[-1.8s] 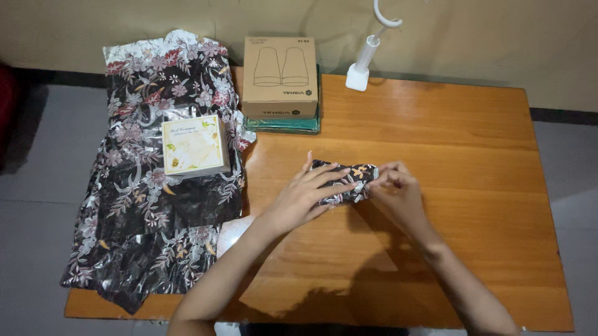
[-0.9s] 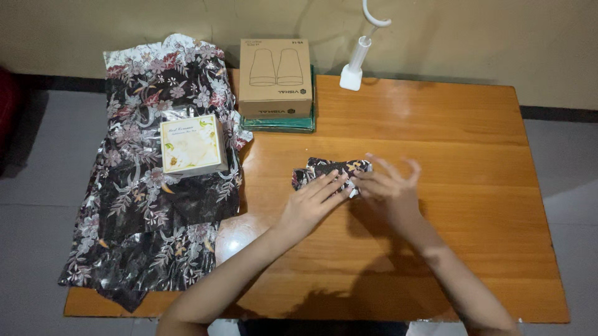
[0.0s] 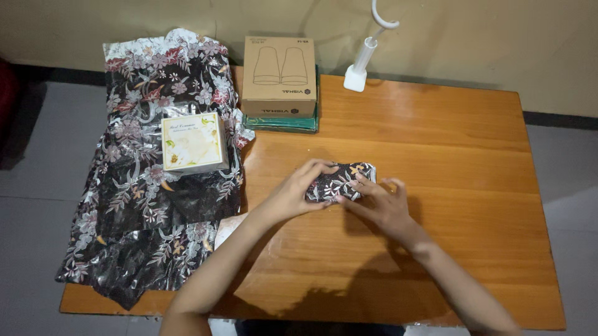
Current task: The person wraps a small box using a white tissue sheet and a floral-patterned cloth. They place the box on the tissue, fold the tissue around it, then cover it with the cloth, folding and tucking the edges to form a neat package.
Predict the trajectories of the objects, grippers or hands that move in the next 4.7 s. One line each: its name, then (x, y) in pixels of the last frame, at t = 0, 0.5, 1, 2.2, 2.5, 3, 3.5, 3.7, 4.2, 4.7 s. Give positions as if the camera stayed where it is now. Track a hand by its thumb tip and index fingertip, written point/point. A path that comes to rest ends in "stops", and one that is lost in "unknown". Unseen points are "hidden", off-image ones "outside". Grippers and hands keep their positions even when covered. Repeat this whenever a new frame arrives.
small box wrapped in black floral paper: (340, 183) (340, 182) (341, 181) (328, 189) (335, 192) (334, 191) (341, 205) (370, 226) (381, 232) (390, 232)
left hand: (330, 207)/(336, 170) (335, 204)/(334, 162) (334, 202)/(333, 166) (299, 194)/(295, 184) (310, 200)/(303, 192) (310, 201)/(303, 191) (323, 226)/(308, 208) (350, 244)/(336, 224) (360, 249)/(346, 229) (368, 247)/(356, 229)
right hand: (354, 208)/(340, 200) (354, 203)/(340, 198) (352, 211)/(342, 202) (389, 183)/(400, 172) (323, 235)/(317, 212) (322, 222)/(320, 211) (401, 241)/(405, 244) (443, 261)/(444, 267) (511, 309)/(507, 307) (492, 320)/(484, 322)

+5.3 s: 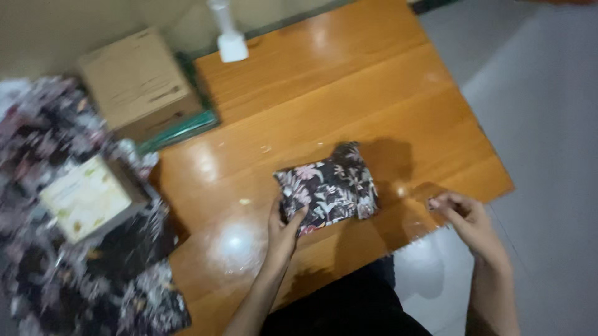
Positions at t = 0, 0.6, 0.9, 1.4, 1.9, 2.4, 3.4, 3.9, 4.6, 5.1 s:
small box wrapped in black floral paper: (327, 191) (317, 194) (312, 191) (314, 188) (315, 189) (312, 191) (315, 194) (314, 191) (320, 191) (319, 181)
left hand: (305, 208)/(293, 192) (298, 211)/(272, 190) (293, 208)/(266, 189) (296, 205)/(270, 188) (297, 206)/(267, 189) (295, 207)/(268, 190) (296, 210)/(270, 194) (296, 208)/(269, 193) (319, 236)/(304, 214) (311, 241)/(307, 213)
right hand: (436, 203)/(430, 205) (308, 220)/(312, 213) (307, 215)/(313, 208) (309, 213)/(321, 208) (310, 217)/(330, 205) (312, 220)/(306, 214) (313, 225)/(306, 213) (315, 228)/(307, 213) (316, 226)/(310, 203) (406, 243)/(401, 247)

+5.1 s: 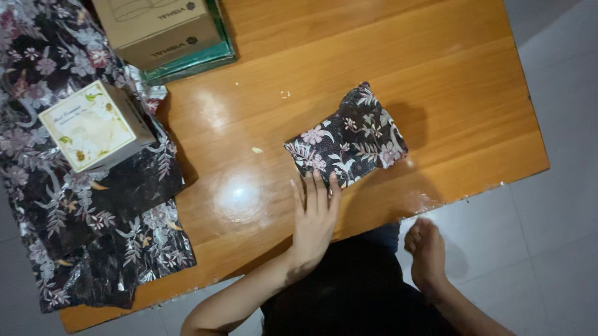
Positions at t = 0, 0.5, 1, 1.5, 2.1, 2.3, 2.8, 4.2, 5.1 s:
small box wrapped in black floral paper: (349, 142) (349, 140) (345, 137) (345, 143) (339, 143) (341, 142) (342, 142) (340, 147) (328, 148)
left hand: (329, 203)/(330, 174) (329, 204)/(330, 174) (330, 200)/(330, 172) (332, 207)/(333, 176) (321, 207)/(332, 177) (322, 206)/(333, 178) (323, 205)/(333, 180) (331, 202)/(319, 171) (329, 192)/(266, 162)
right hand: (423, 222)/(417, 225) (394, 227)/(390, 230) (400, 226)/(395, 228) (358, 183)/(356, 176) (330, 173)/(330, 161) (331, 170)/(331, 158) (335, 173)/(333, 156) (402, 137)/(409, 136) (360, 171)/(368, 145)

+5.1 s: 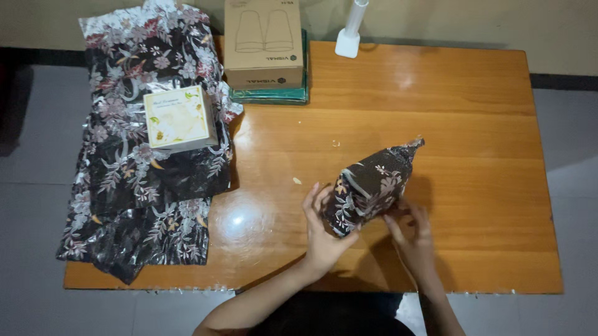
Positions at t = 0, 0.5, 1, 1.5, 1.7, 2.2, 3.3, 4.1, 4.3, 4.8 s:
small box wrapped in black floral paper: (367, 189) (347, 178) (350, 177) (348, 199) (348, 201) (352, 203) (344, 209) (350, 213) (346, 212) (351, 203)
left hand: (359, 226)/(314, 185) (338, 222)/(366, 248) (335, 222)/(296, 169) (334, 219)/(294, 179) (334, 222)/(304, 176) (332, 216)/(311, 178) (333, 227)/(311, 174) (333, 230)/(311, 176) (330, 227)/(309, 175) (328, 224)/(306, 171)
right hand: (389, 218)/(401, 197) (408, 201)/(372, 197) (357, 224)/(374, 180) (376, 221)/(382, 171) (378, 232)/(382, 198) (302, 213)/(310, 202) (355, 201)/(339, 185) (365, 181)/(354, 172) (364, 209)/(358, 188) (362, 252)/(346, 237)

